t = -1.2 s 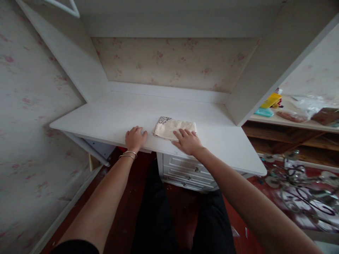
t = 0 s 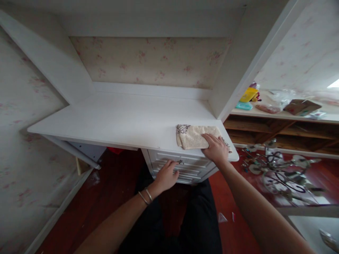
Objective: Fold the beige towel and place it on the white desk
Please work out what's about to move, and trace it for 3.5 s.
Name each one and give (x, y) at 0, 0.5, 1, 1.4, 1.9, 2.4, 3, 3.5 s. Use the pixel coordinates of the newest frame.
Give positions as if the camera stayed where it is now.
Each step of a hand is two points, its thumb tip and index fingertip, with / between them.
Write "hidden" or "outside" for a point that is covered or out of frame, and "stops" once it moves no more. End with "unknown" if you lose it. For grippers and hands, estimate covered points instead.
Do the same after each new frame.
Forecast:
beige patterned towel: (198, 137) (198, 136) (198, 136) (198, 136) (197, 136) (159, 198) (166, 171) (168, 164)
white wooden top drawer: (180, 161) (179, 161) (180, 161) (186, 189) (189, 235) (188, 239) (183, 238) hidden
left hand: (178, 172)/(180, 165) (183, 171)/(185, 164) (185, 168)/(185, 167) (186, 203)/(187, 201) outside outside/(188, 250) outside/(189, 253) unknown
right hand: (206, 146)/(202, 135) (205, 145)/(203, 136) (205, 145)/(203, 136) (206, 145)/(203, 136) (205, 145)/(201, 134) (172, 210)/(157, 194) (160, 186)/(155, 177) (164, 171)/(157, 164)

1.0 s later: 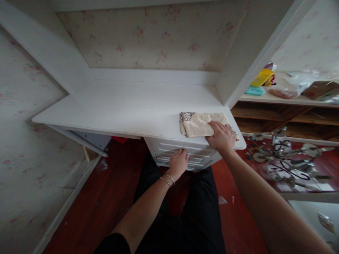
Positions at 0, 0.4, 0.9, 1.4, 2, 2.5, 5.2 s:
beige patterned towel: (203, 124) (203, 124) (202, 124) (162, 183) (169, 159) (171, 152) (171, 151)
white wooden top drawer: (183, 150) (188, 176) (190, 216) (190, 218) (185, 217) hidden hidden
left hand: (188, 156)/(188, 155) (188, 188)/(189, 186) (184, 236)/(188, 231) (186, 241)/(190, 228) (191, 247)/(190, 230) unknown
right hand: (211, 133)/(208, 123) (212, 133)/(209, 123) (210, 133)/(206, 121) (175, 194)/(161, 179) (163, 173)/(158, 164) (167, 158)/(160, 152) (163, 157)/(160, 146)

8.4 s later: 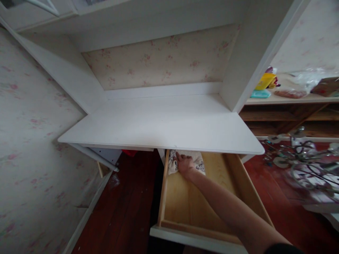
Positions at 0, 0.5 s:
beige patterned towel: (186, 162) (210, 163)
right hand: (181, 163)/(174, 158) (215, 168)/(201, 160)

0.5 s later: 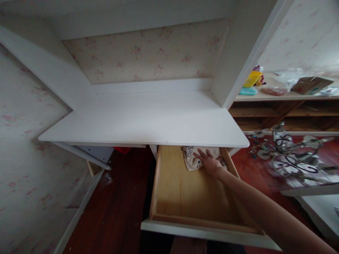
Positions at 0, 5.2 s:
beige patterned towel: (200, 157) (193, 166)
right hand: (205, 162)/(192, 154) (196, 166)/(191, 162)

